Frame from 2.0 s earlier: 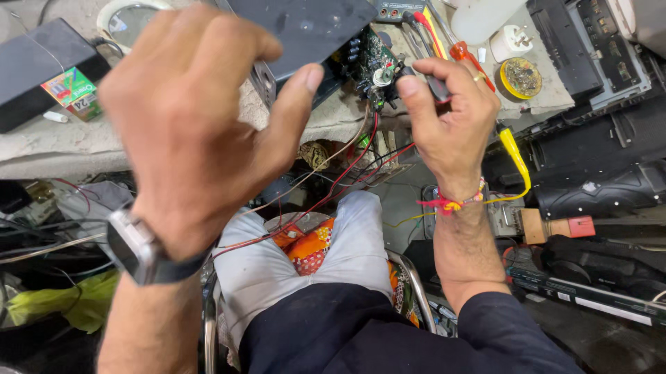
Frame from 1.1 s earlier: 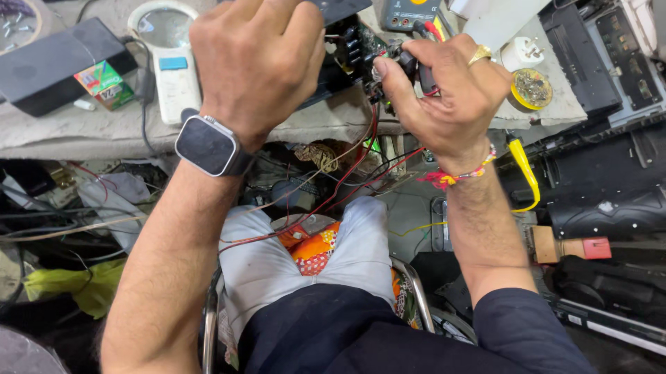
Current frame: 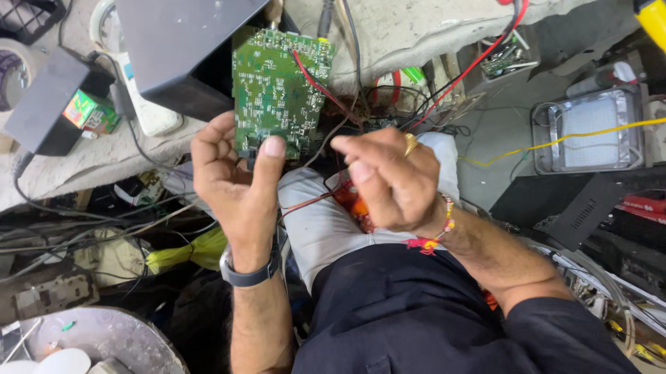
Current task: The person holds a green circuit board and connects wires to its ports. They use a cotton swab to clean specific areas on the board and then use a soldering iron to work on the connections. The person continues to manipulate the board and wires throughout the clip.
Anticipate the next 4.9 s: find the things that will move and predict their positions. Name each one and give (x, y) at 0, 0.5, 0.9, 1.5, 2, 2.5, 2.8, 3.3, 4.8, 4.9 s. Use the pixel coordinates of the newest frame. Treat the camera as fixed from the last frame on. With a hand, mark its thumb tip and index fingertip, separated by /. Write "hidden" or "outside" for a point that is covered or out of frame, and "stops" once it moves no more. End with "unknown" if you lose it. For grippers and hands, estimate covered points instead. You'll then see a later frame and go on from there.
green circuit board: (279, 96) (275, 98) (264, 93) (268, 91) (273, 93) (278, 92) (276, 88) (286, 61) outside outside
red and black USB drive: hidden (349, 144) (343, 122) (335, 95) (340, 99) (336, 97) (334, 93) (363, 61) hidden hidden
left hand: (265, 138)/(230, 113) (231, 128)/(246, 114) (194, 119)/(230, 103) (194, 114)/(234, 100) (200, 115)/(239, 104) (211, 111)/(249, 101) (207, 103)/(249, 93) (201, 102)/(253, 80) (369, 218)/(359, 204) (368, 218)/(357, 203)
right hand: (350, 157)/(340, 132) (349, 152)/(343, 132) (349, 131)/(346, 108) (344, 109)/(352, 95) (349, 114)/(354, 99) (345, 112)/(349, 97) (339, 108)/(343, 92) (348, 57)/(356, 46) (361, 24)/(386, 12) (356, 31)/(379, 11)

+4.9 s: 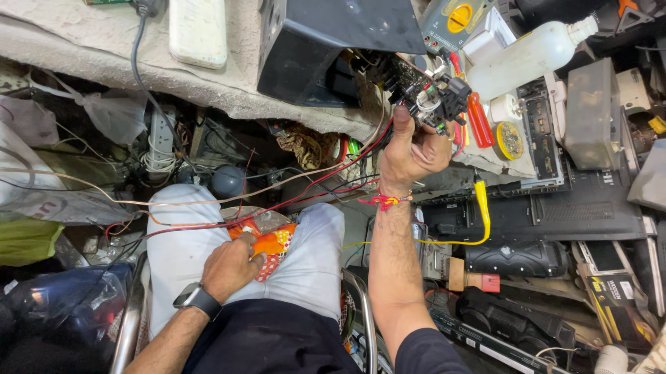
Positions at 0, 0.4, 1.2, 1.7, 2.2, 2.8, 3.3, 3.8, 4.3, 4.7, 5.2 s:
left hand: (261, 258)/(253, 240) (261, 257)/(252, 239) (260, 258)/(250, 240) (260, 257)/(249, 240) (259, 258)/(249, 242) (261, 257)/(251, 238) (262, 256)/(253, 240) (263, 256)/(253, 238) (263, 256)/(253, 238) (274, 244)/(264, 231) (374, 165)/(372, 160)
right hand: (401, 109)/(412, 107) (401, 107)/(412, 109) (401, 109)/(412, 122) (401, 110)/(411, 119) (403, 111)/(414, 118) (404, 108)/(415, 112) (404, 109)/(415, 115) (404, 107)/(412, 120) (403, 107)/(413, 118) (397, 106)/(404, 126) (398, 110)/(412, 125)

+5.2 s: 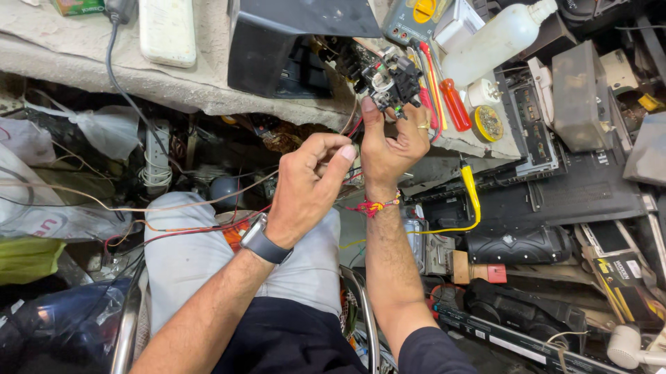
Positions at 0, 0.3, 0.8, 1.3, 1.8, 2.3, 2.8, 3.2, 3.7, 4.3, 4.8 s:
green circuit board: (383, 75) (377, 74) (373, 78) (374, 79) (370, 82) (358, 85) (364, 85) (365, 82) (364, 84) (362, 84) (360, 88)
left hand: (346, 154)/(346, 150) (346, 132)/(337, 114) (340, 136)/(332, 112) (362, 137)/(350, 107) (371, 127)/(355, 104) (367, 123)/(355, 108) (353, 130)/(347, 105) (355, 126)/(347, 100) (358, 128)/(346, 103) (353, 127)/(343, 103) (355, 128)/(341, 104)
right hand: (366, 99)/(383, 113) (363, 100)/(379, 109) (362, 103)/(378, 112) (362, 106)/(377, 107) (364, 115)/(372, 114) (386, 138)/(397, 126) (359, 137)/(363, 132) (358, 137)/(358, 129) (362, 143)/(357, 129) (353, 140)/(351, 130) (355, 144)/(350, 134)

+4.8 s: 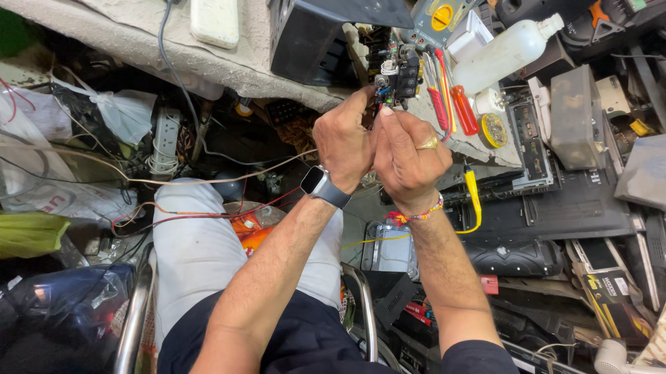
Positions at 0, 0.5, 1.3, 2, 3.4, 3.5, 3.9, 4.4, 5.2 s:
green circuit board: (395, 71) (396, 71) (397, 73) (397, 74) (395, 76) (392, 81) (379, 105) hidden hidden
left hand: (384, 111)/(373, 87) (386, 112)/(375, 90) (386, 113)/(377, 88) (386, 112)/(376, 89) (384, 112)/(374, 88) (385, 117)/(375, 94) (369, 120)/(360, 117) (317, 115)/(315, 113) (381, 121)/(370, 122)
right hand: (386, 122)/(386, 109) (387, 126)/(385, 111) (388, 124)/(388, 113) (388, 125)/(387, 114) (385, 127)/(386, 114) (386, 132)/(390, 116) (382, 153)/(399, 136) (377, 212)/(370, 212) (409, 209)/(399, 208)

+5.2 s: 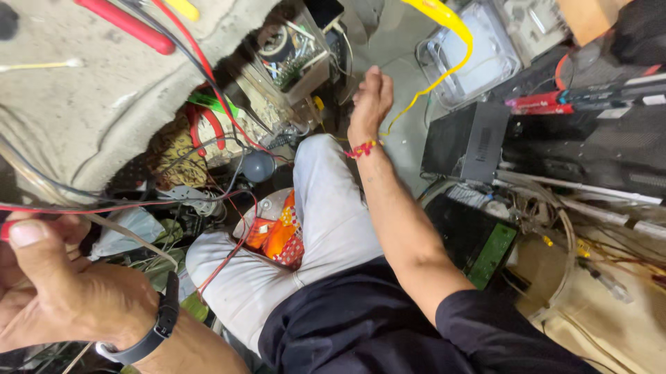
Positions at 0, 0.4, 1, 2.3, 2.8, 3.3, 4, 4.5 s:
red and black USB drive: (8, 231) (21, 214) (7, 216) hidden hidden hidden hidden hidden
yellow soldering iron: (432, 8) outside outside hidden hidden hidden hidden hidden
left hand: (32, 228)/(46, 225) (32, 205)/(1, 207) (14, 205)/outside outside/(15, 253) unknown
right hand: (377, 62)/(368, 70) outside outside (327, 84)/(324, 90) (303, 91)/(301, 86) (307, 94)/(305, 90) (310, 88)/(306, 85) (305, 90)/(305, 81)

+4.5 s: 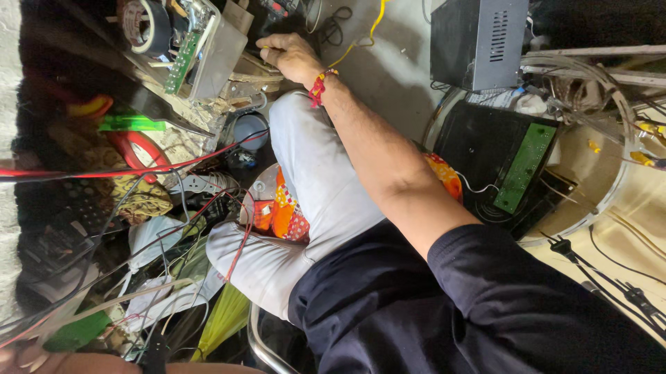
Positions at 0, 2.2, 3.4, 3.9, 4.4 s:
yellow power plug: hidden (287, 197) (253, 125) (230, 127) (234, 128)
right hand: (249, 46)/(246, 32) (276, 189)/(292, 176) (289, 124)/(290, 113) (261, 116)/(252, 105) (260, 113)/(250, 81)

